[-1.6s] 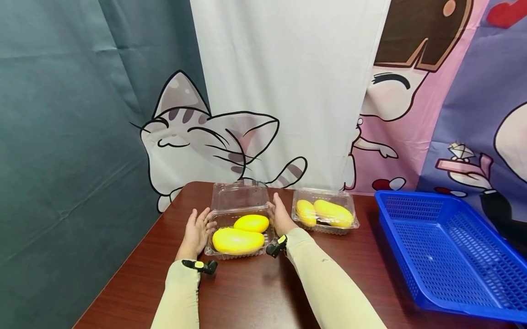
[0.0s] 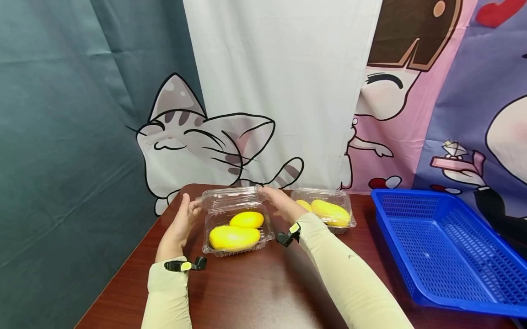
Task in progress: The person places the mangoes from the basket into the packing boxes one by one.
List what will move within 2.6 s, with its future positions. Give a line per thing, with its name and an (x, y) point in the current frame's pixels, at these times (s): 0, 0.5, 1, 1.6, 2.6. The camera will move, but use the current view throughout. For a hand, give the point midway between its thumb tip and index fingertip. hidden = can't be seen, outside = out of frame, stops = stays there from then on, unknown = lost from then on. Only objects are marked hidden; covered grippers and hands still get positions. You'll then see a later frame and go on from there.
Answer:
clear plastic clamshell box with two mangoes: (237, 227) (237, 218) (237, 215) stops
left hand: (193, 199) (201, 203) (203, 207) (209, 213) unknown
right hand: (257, 191) (260, 197) (263, 205) (264, 210) (267, 211)

